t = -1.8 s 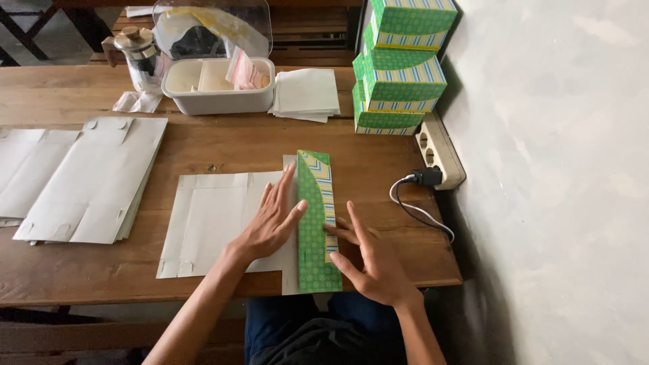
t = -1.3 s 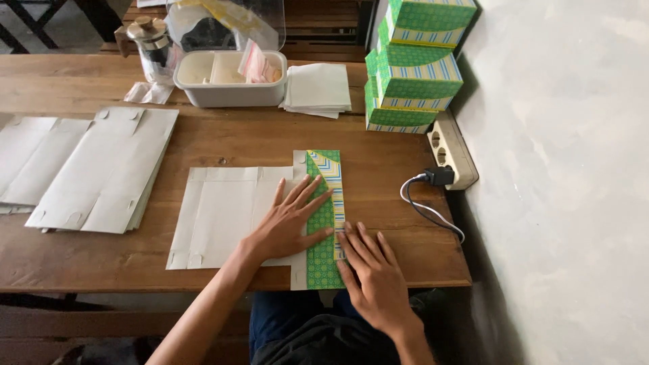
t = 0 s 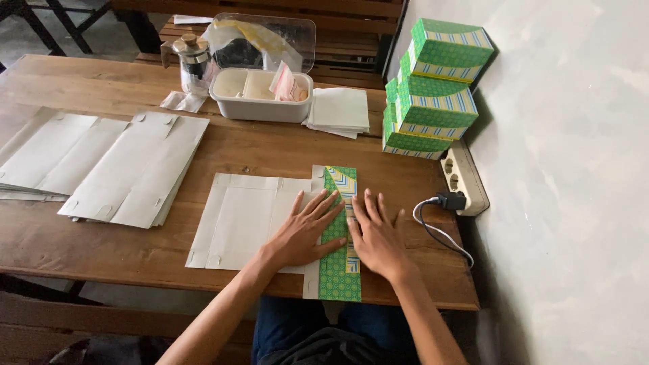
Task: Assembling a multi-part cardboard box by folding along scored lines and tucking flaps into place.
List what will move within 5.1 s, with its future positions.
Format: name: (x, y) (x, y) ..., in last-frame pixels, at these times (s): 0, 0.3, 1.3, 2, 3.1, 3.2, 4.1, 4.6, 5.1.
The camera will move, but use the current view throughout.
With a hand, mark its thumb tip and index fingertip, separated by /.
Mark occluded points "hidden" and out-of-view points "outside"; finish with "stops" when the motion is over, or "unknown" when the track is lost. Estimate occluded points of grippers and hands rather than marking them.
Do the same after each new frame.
left hand: (348, 242)/(345, 204) (346, 240)/(345, 201) (347, 243)/(347, 203) (347, 244)/(346, 204) (348, 243)/(347, 204) (346, 242)/(347, 204) (346, 241)/(346, 201) (349, 240)/(345, 198) (342, 218)/(329, 177)
right hand: (347, 218)/(352, 199) (348, 259)/(350, 230) (348, 222)/(350, 203) (351, 240)/(351, 219) (350, 220)/(351, 200) (353, 217)/(352, 196) (351, 271)/(353, 242) (356, 217)/(348, 192) (358, 246)/(334, 231)

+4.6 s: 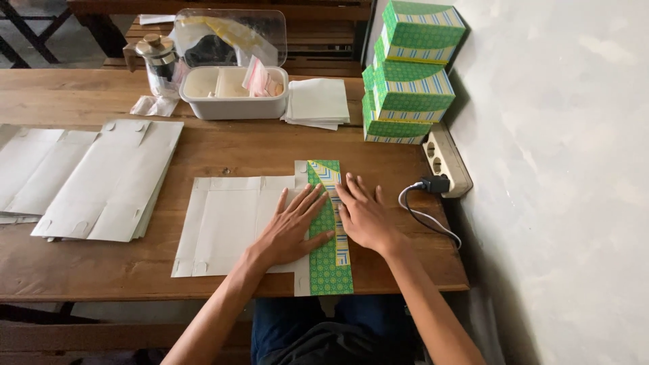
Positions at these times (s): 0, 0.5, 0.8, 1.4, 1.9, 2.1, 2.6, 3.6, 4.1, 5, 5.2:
green patterned cardboard box blank: (276, 226) (275, 226) (285, 225) (289, 224) (287, 225) (283, 223) (299, 238) (268, 219) (285, 226) (274, 222) (273, 223)
left hand: (334, 233)/(327, 191) (323, 212)/(309, 172) (317, 213)/(314, 181) unknown
right hand: (340, 209)/(330, 185) (344, 239)/(318, 226) (352, 234)/(353, 221) (362, 236)/(370, 232) (365, 238)/(360, 228) (367, 231)/(358, 223) (395, 221)/(396, 219) (393, 200)/(382, 191) (378, 219)/(379, 201) (340, 276)/(332, 249) (343, 277)/(338, 249)

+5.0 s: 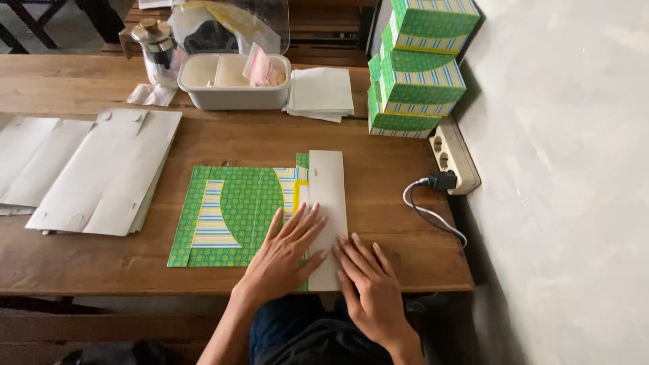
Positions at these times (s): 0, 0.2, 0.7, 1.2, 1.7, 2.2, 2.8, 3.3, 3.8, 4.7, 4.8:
right hand: (339, 273)/(331, 245) (342, 275)/(337, 245) (335, 228)/(335, 206) (332, 214)/(335, 187) (339, 282)/(338, 247) (335, 240)/(334, 210) (330, 215)/(332, 187) (334, 280)/(334, 246) (334, 232)/(331, 205) (334, 287)/(334, 249) (336, 291)/(336, 253)

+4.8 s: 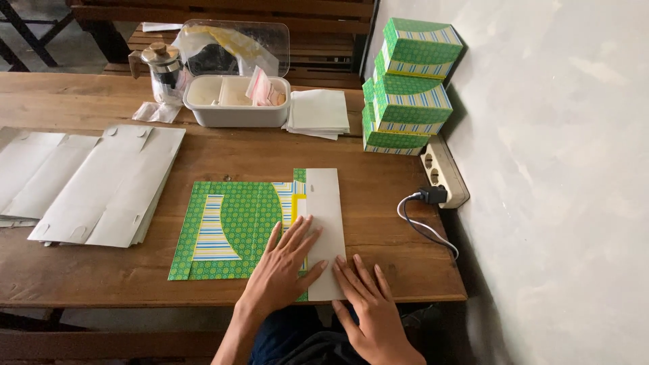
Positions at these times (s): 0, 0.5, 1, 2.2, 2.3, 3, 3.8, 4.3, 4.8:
green patterned cardboard box blank: (269, 231) (267, 232) (271, 229) (276, 252) (278, 253) (303, 208) (311, 214) stops
left hand: (326, 265)/(323, 229) (325, 265)/(309, 215) (327, 275)/(286, 204) unknown
right hand: (333, 301)/(333, 263) (333, 269)/(325, 237) (333, 238)/(317, 233) (360, 236)/(378, 230) (362, 237)/(381, 232) (358, 268)/(368, 247) (362, 293)/(362, 282) (333, 306)/(334, 274) (348, 319)/(344, 293)

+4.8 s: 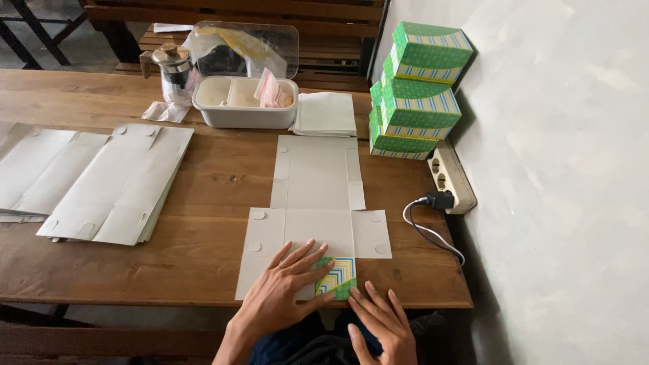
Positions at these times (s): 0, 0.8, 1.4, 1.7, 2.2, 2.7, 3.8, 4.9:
left hand: (332, 299)/(337, 266) (333, 297)/(337, 267) (334, 296)/(337, 267) (334, 296)/(338, 266) (332, 298)/(337, 267) (333, 298)/(336, 266) (335, 307)/(336, 266) (256, 299)/(237, 269)
right hand: (352, 324)/(348, 297) (339, 292)/(351, 255) (346, 327)/(352, 291) (349, 321)/(351, 289) (345, 281)/(348, 250) (345, 312)/(353, 275) (344, 287)/(349, 256) (293, 293)/(305, 254)

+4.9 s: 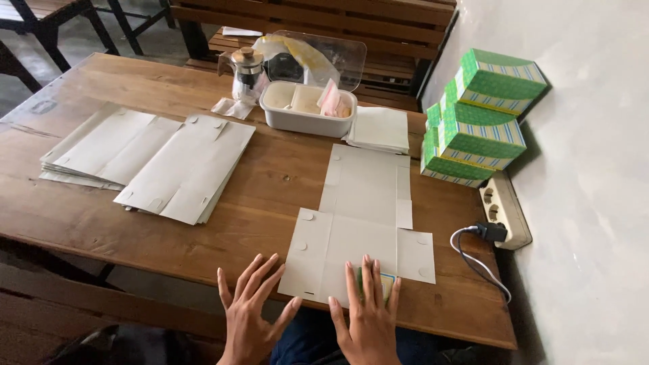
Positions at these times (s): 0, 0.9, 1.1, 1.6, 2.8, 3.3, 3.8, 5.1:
left hand: (300, 298)/(286, 266) (334, 316)/(339, 292) (331, 319)/(336, 299) (328, 300)/(331, 280) (336, 325)/(323, 289) (337, 307)/(328, 271) (337, 294)/(332, 260) (341, 292)/(334, 259)

